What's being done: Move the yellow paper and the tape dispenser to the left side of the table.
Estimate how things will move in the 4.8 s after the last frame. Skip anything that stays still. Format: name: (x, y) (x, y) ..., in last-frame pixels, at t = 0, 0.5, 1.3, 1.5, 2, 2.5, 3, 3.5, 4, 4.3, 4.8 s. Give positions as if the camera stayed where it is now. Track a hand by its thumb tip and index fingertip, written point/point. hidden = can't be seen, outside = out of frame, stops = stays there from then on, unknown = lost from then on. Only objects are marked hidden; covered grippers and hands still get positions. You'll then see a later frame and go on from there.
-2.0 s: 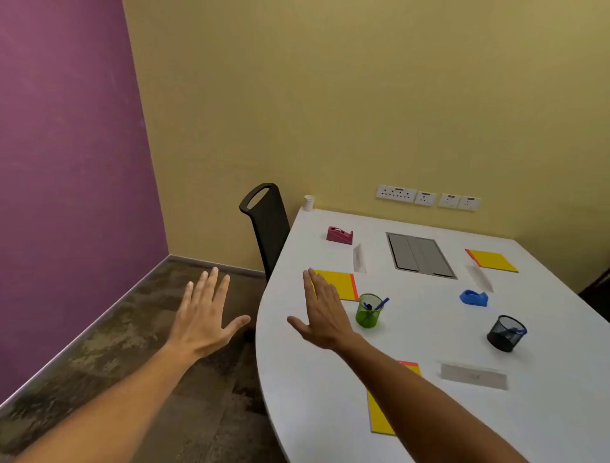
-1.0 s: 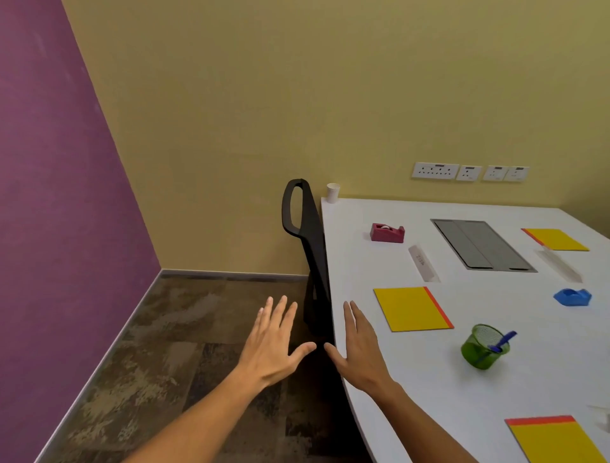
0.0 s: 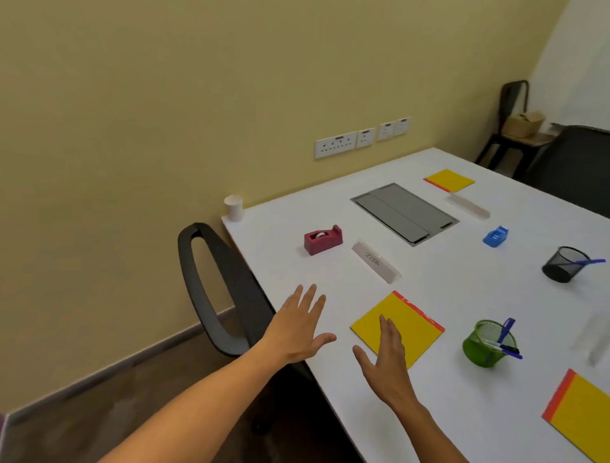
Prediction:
yellow notepad with red edge: (400, 327) (400, 327) (400, 327) (398, 329) (380, 339) (367, 323) (341, 264) (340, 249) (339, 245) (339, 230) (333, 218)
pink tape dispenser: (323, 240) (323, 240) (323, 240) (323, 240) (323, 240) (323, 240) (323, 240) (323, 237) (336, 247) (332, 229) (315, 205)
left hand: (335, 333)/(322, 290) (294, 268)/(293, 239) (311, 265)/(311, 251) (312, 266)/(312, 252) (306, 263)/(311, 253) (311, 265)/(318, 259) (314, 239)/(312, 240) (315, 230)/(311, 225) (320, 247)/(325, 235) (313, 228)/(321, 221) (306, 198)/(315, 196)
right hand: (355, 346)/(383, 316) (332, 326)/(364, 309) (372, 340)/(405, 345) (374, 339)/(413, 352) (359, 351)/(399, 383) (350, 336)/(362, 341) (330, 276)/(344, 274) (331, 263)/(348, 262) (329, 255)/(347, 260) (329, 238)/(346, 244) (323, 225)/(337, 230)

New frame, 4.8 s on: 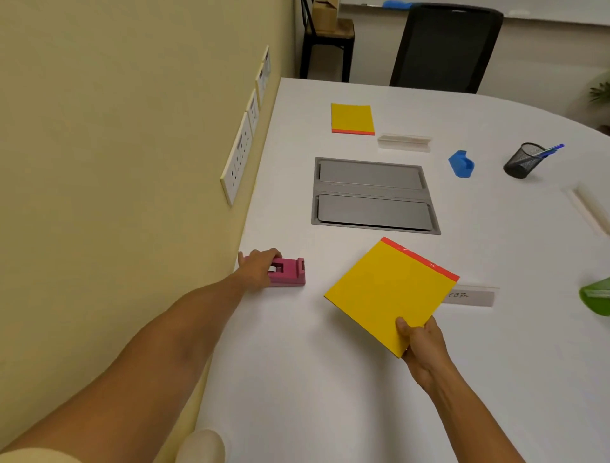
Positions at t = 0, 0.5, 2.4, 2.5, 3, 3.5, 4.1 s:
yellow notepad with red edge: (392, 294) (365, 284) hidden (279, 211) (279, 213) (280, 212) (276, 205)
right hand: (399, 321)/(410, 305) (374, 309)/(385, 293) (339, 314)/(370, 297) (339, 314)/(370, 296) (340, 312)/(371, 300) (338, 314)/(369, 296) (348, 316)/(371, 294)

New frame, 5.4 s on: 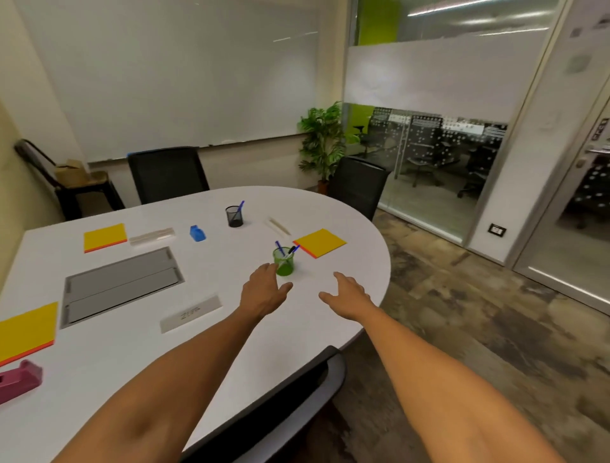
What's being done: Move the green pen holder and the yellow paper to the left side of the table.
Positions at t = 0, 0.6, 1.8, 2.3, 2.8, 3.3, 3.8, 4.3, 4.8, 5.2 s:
green mesh pen holder with pens: (284, 262) (284, 262) (284, 262) (284, 262) (285, 259) (277, 258) (269, 264) (241, 272) (177, 302) (117, 316)
yellow notepad with red edge: (319, 242) (319, 242) (319, 242) (319, 242) (322, 244) (326, 252) (329, 251) (286, 244) (223, 237) (192, 247)
left hand: (291, 282)/(276, 264) (331, 254)/(313, 241) (310, 247)/(283, 238) (301, 255)/(273, 247) (297, 258)/(275, 252) (289, 256)/(265, 252) (282, 260)/(257, 260) (251, 269)/(223, 269) (192, 300)/(152, 303) (133, 316)/(90, 319)
right hand: (321, 291)/(338, 271) (359, 259)/(367, 248) (333, 245)/(340, 238) (325, 246)/(334, 238) (313, 243)/(297, 241) (314, 246)/(296, 246) (307, 239)/(306, 244) (282, 227)/(279, 227) (240, 234)/(232, 229) (207, 248)/(203, 241)

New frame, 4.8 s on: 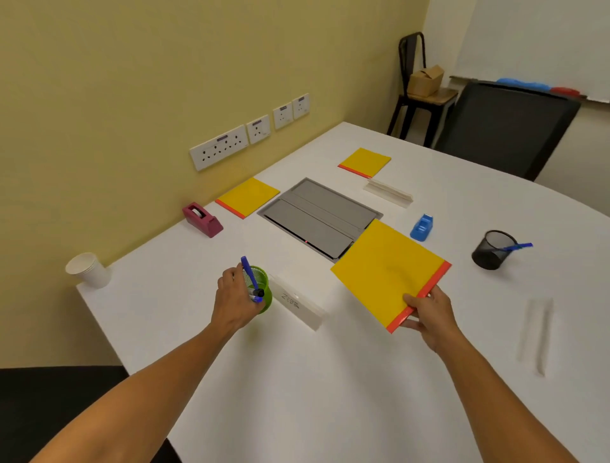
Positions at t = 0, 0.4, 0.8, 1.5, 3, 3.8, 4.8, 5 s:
green mesh pen holder with pens: (255, 289) (240, 249) (239, 216) (225, 210) (219, 214) stops
yellow notepad with red edge: (390, 273) (352, 248) (342, 228) (309, 215) (292, 219) (273, 191) (265, 200) (260, 200)
left hand: (267, 303)/(241, 269) (245, 258)/(227, 232) (243, 218)/(227, 205) (229, 213)/(214, 201) (245, 219)/(237, 218) (250, 200)/(242, 192) (279, 210)/(274, 201) (270, 211)/(265, 202)
right hand: (404, 297)/(410, 279) (352, 267)/(363, 254) (338, 243)/(348, 232) (303, 227)/(310, 218) (283, 228)/(293, 223) (305, 258)/(317, 250) stops

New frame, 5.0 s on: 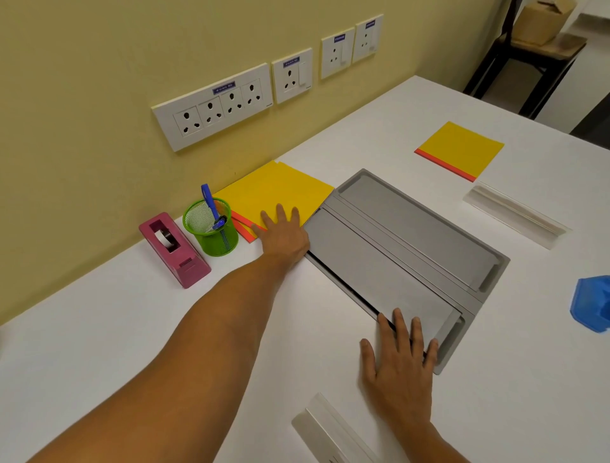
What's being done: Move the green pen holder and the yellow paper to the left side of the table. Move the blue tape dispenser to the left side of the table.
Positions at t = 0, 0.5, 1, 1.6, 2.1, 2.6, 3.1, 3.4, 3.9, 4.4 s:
yellow notepad with red edge: (281, 198) (274, 197) (265, 197) stops
blue tape dispenser: (592, 304) (592, 304) (592, 304) (592, 304) (592, 304) (592, 304) (592, 304) (600, 294) (485, 255) (352, 241)
left hand: (299, 228)/(292, 208) (273, 229)/(270, 204) (267, 231)/(273, 211) (302, 272)/(308, 237) (416, 323)/(402, 308) (579, 342)/(544, 296) outside/(602, 286) (603, 320)/(587, 296) (492, 276)/(467, 239) (365, 260)/(336, 232)
right hand: (367, 341)/(382, 319) (367, 342)/(382, 318) (365, 343)/(382, 320) (367, 342)/(382, 317) (495, 400)/(529, 374) (525, 425)/(572, 409) (515, 421)/(559, 408) (516, 420)/(562, 409) (521, 425)/(562, 410) (530, 428)/(570, 410)

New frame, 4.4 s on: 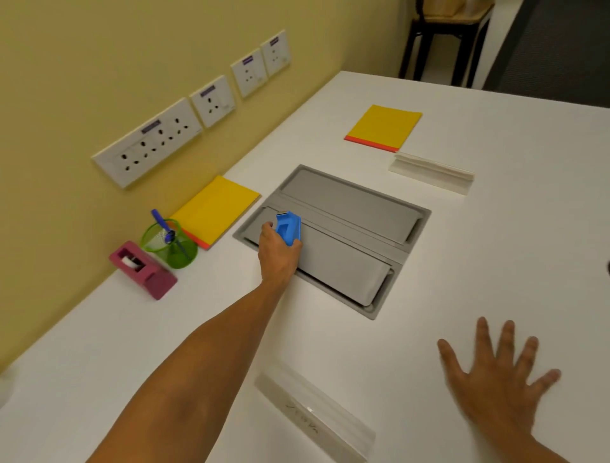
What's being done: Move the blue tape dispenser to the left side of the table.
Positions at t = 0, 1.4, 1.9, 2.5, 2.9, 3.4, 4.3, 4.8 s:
blue tape dispenser: (288, 227) (229, 219) (246, 181) (283, 179) (254, 176) (257, 173) (256, 174) (253, 178)
left hand: (298, 240)/(271, 223) (243, 226)/(218, 224) (259, 182)/(242, 187) (283, 185)/(267, 184) (269, 186)/(261, 183) (270, 181)/(265, 180) (281, 185)/(266, 170) (378, 296)/(372, 279)

